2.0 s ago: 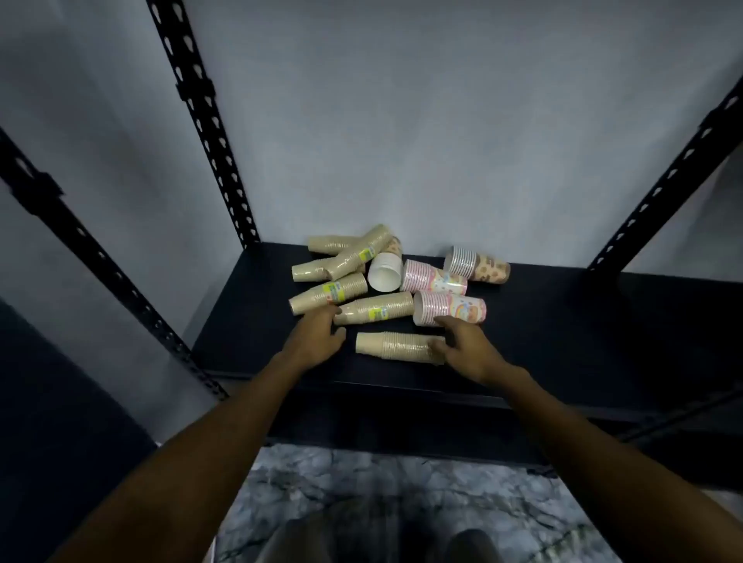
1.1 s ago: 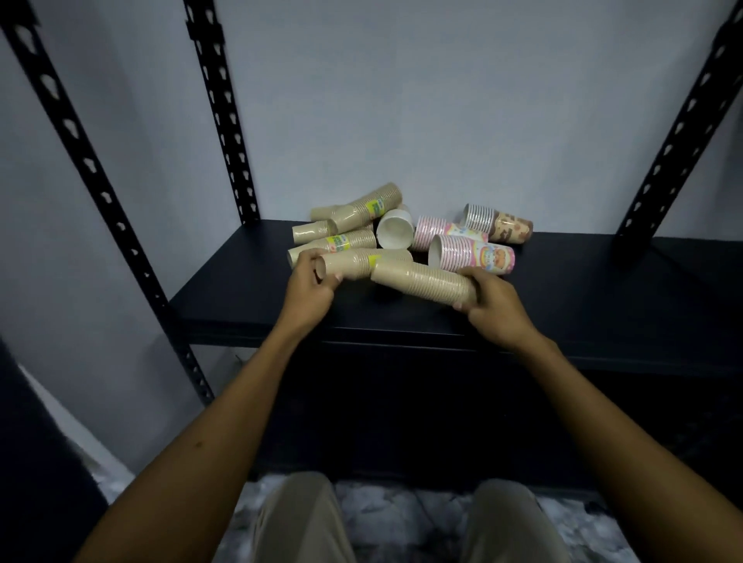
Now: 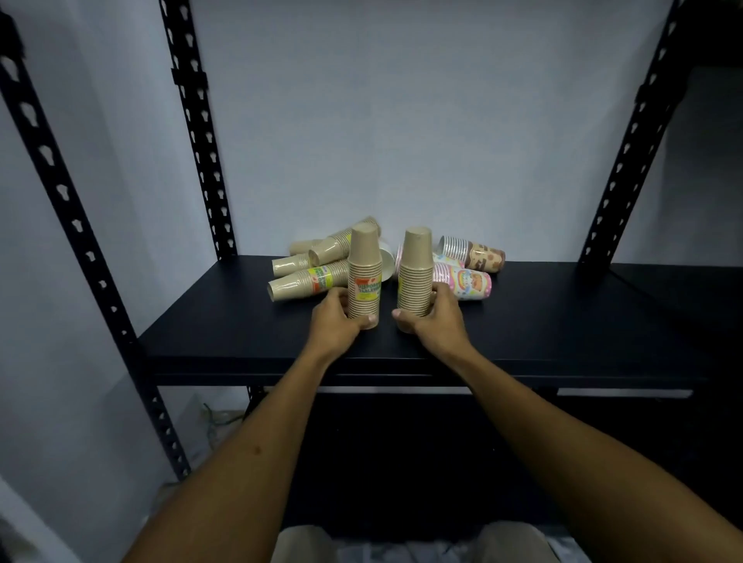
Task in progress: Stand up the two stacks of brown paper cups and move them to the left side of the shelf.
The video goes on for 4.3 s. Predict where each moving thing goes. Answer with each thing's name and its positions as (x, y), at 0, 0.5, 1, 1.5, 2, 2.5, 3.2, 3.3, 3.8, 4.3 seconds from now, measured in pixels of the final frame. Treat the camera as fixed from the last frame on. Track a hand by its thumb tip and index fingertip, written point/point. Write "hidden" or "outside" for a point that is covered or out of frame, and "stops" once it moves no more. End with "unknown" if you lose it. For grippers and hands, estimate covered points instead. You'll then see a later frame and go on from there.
stack of brown paper cups: (365, 276) (370, 277) (368, 276) (370, 277) (373, 276) (372, 276) (259, 286) (224, 287) (198, 265) (209, 248)
stack of brown paper cups: (416, 279) (411, 278) (408, 278) (412, 277) (413, 276) (411, 275) (295, 280) (262, 281) (232, 258) (240, 243)
left hand: (376, 319)/(354, 293) (374, 320)/(361, 292) (375, 321)/(355, 290) (375, 319)/(359, 292) (377, 314)/(361, 294) (376, 318)/(359, 290) (272, 328)/(254, 310) (241, 328)/(220, 313) (215, 300)/(194, 291) (219, 283)/(205, 270)
right hand: (394, 311)/(421, 290) (411, 311)/(419, 285) (405, 309)/(413, 290) (414, 310)/(417, 291) (411, 311)/(417, 288) (407, 309)/(415, 290) (296, 315)/(304, 296) (264, 316)/(272, 297) (237, 289)/(246, 273) (245, 271)/(251, 256)

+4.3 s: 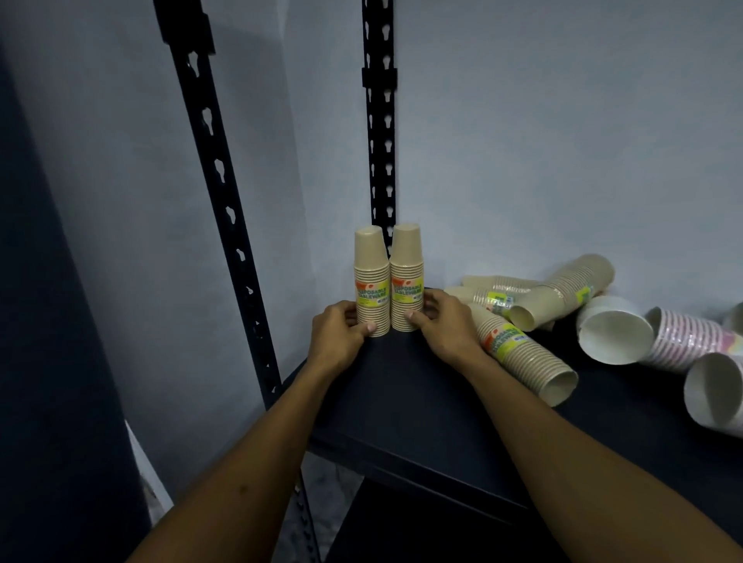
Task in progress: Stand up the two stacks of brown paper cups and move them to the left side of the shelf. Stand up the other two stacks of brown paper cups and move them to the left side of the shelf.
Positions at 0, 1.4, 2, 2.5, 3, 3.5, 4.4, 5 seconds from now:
stack of brown paper cups: (513, 348) (510, 353) (510, 353) (493, 369) (460, 346) (444, 325) (445, 327) (461, 327)
stack of brown paper cups: (563, 293) (563, 293) (563, 293) (563, 293) (563, 293) (560, 333) (562, 348) (540, 338)
left hand: (376, 324)/(363, 303) (376, 321)/(357, 299) (397, 365)/(392, 353) (495, 353)/(452, 380) (477, 362)/(447, 342) (466, 379)/(435, 341) (477, 379)/(428, 347) (486, 395)/(450, 351)
right hand: (407, 312)/(415, 292) (405, 312)/(418, 291) (457, 365)/(444, 351) (583, 377)/(591, 358) (578, 380)/(579, 363) (579, 385)/(554, 330) (557, 335)/(574, 304) (520, 379)/(539, 313)

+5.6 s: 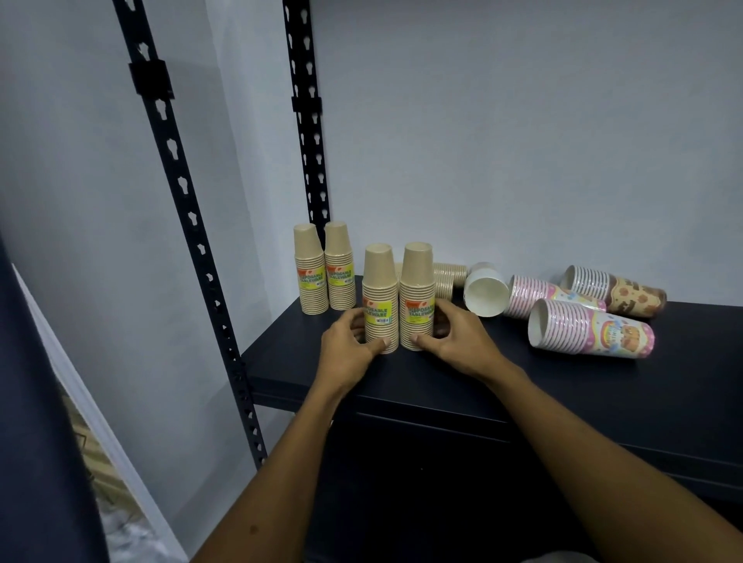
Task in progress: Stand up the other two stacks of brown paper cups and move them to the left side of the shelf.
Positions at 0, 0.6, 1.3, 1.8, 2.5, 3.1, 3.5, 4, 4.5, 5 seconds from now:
stack of brown paper cups: (381, 298) (380, 297) (377, 298) (317, 293) (312, 284) stops
stack of brown paper cups: (417, 296) (415, 297) (413, 295) (352, 289) (344, 279) stops
left hand: (389, 342)/(370, 309) (400, 338)/(366, 312) (390, 338)/(367, 314) (330, 330)/(314, 311) (323, 321)/(299, 296) (323, 321)/(306, 305) (318, 320)/(307, 305) (316, 319)/(305, 306) (303, 320)/(285, 303) (325, 355)/(329, 356)
right hand: (412, 337)/(414, 310) (411, 334)/(417, 311) (406, 332)/(416, 308) (347, 323)/(359, 303) (348, 317)/(352, 296) (348, 315)/(353, 295) (346, 315)/(355, 297) (348, 315)/(355, 297) (350, 316)/(360, 297) (401, 349)/(410, 357)

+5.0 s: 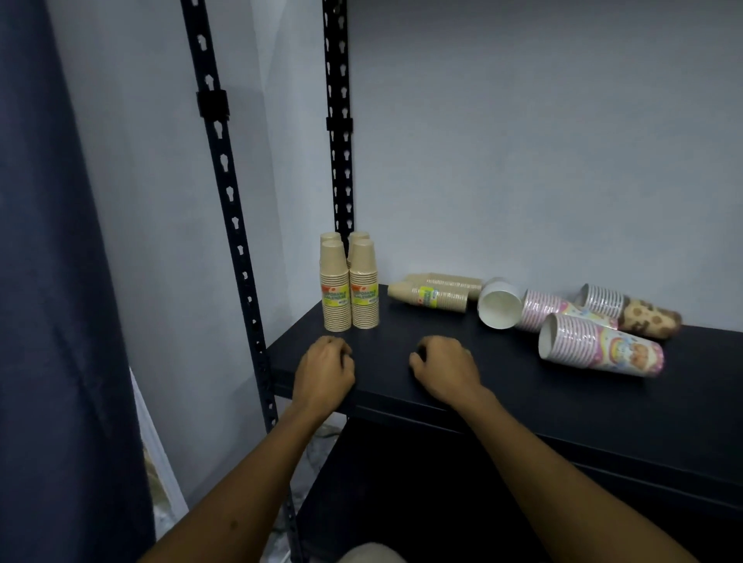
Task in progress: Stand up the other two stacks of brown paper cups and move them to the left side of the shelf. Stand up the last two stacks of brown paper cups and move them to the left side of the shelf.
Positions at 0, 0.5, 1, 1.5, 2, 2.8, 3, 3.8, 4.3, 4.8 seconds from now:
stack of brown paper cups: (428, 296) (428, 296) (435, 293) (431, 295) (442, 295) (424, 284) (425, 280) (435, 279) stops
stack of brown paper cups: (446, 283) (446, 283) (446, 283) (446, 283) (444, 280) (440, 285) (445, 290) (462, 286) stops
brown patterned birthday cup stack: (499, 303) (499, 303) (499, 303) (548, 311) (544, 308) (528, 305) stops
pink patterned paper cup stack: (567, 311) (567, 311) (567, 311) (617, 321) (615, 320) (610, 316) stops
left hand: (342, 354)/(346, 355) (411, 343)/(411, 344) (418, 315)/(416, 292) (422, 311)/(413, 278) (412, 313)/(420, 283) (424, 281)/(405, 257) (431, 269)/(408, 243) (438, 307)/(424, 294) (438, 308)/(424, 293) (432, 309)/(425, 290)
right hand: (414, 353)/(422, 361) (456, 342)/(460, 343) (466, 316)/(472, 298) (504, 309)/(496, 302) (495, 290)/(489, 286) (462, 305)/(470, 281) (461, 301)/(467, 287) (460, 317)/(458, 299) (457, 311)/(466, 289) (460, 307)/(467, 285)

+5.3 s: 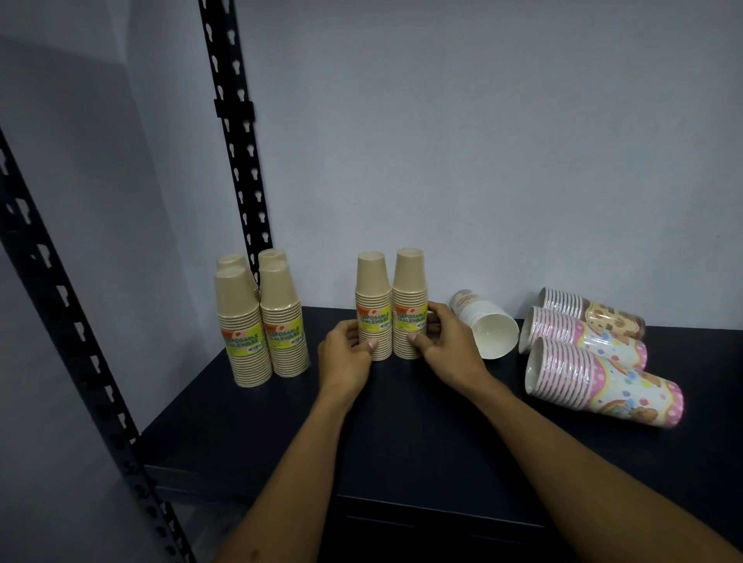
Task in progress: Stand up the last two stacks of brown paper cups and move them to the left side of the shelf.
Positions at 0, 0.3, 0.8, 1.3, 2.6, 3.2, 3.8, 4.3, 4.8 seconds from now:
stack of brown paper cups: (374, 305) (374, 305) (372, 312) (334, 345) (243, 352) stops
stack of brown paper cups: (410, 303) (410, 302) (409, 309) (375, 336) (289, 344) stops
left hand: (374, 342)/(361, 320) (374, 342)/(362, 319) (372, 348)/(360, 327) (333, 388)/(324, 361) (257, 402)/(230, 375) (253, 400)/(234, 380) (253, 397)/(231, 376) (252, 397)/(231, 375) (254, 409)/(225, 387)
right hand: (410, 333)/(415, 305) (408, 332)/(416, 304) (407, 340)/(416, 312) (374, 376)/(384, 337) (291, 400)/(306, 370) (295, 395)/(305, 365) (296, 393)/(304, 363) (298, 392)/(303, 365) (307, 394)/(320, 362)

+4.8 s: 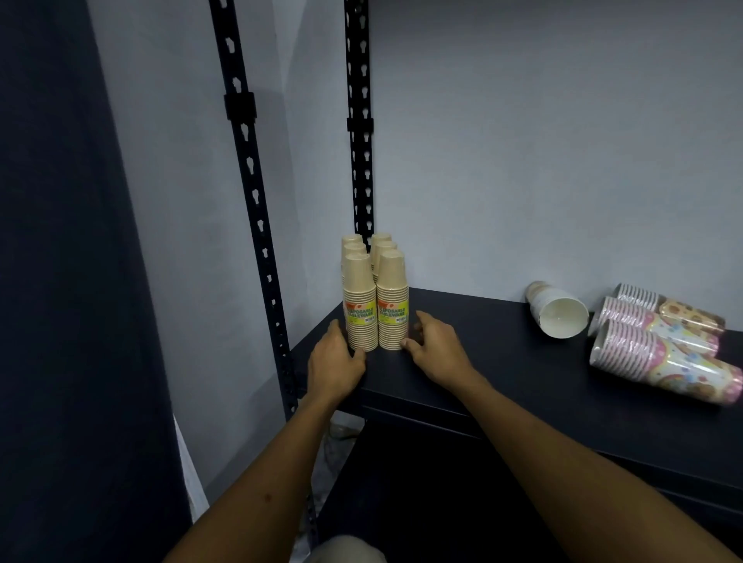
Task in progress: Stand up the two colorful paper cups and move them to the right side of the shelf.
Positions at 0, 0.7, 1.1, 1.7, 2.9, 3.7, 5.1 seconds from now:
brown patterned birthday cup stack: (556, 310) (556, 310) (556, 310) (559, 312) (497, 318) (503, 317) (502, 311)
pink patterned paper cup stack: (664, 362) (664, 362) (664, 362) (658, 363) (600, 339) (575, 326) (555, 317)
left hand: (366, 345)/(345, 328) (460, 384)/(452, 381) (566, 389)/(545, 382) (575, 285)/(537, 314) (524, 367)/(480, 332) (511, 345)/(499, 325) (505, 343)/(494, 319)
right hand: (403, 341)/(413, 321) (511, 397)/(514, 408) (696, 434)/(712, 440) (687, 387)/(700, 355) (594, 335)/(629, 298) (563, 361)/(590, 331) (547, 353)/(567, 321)

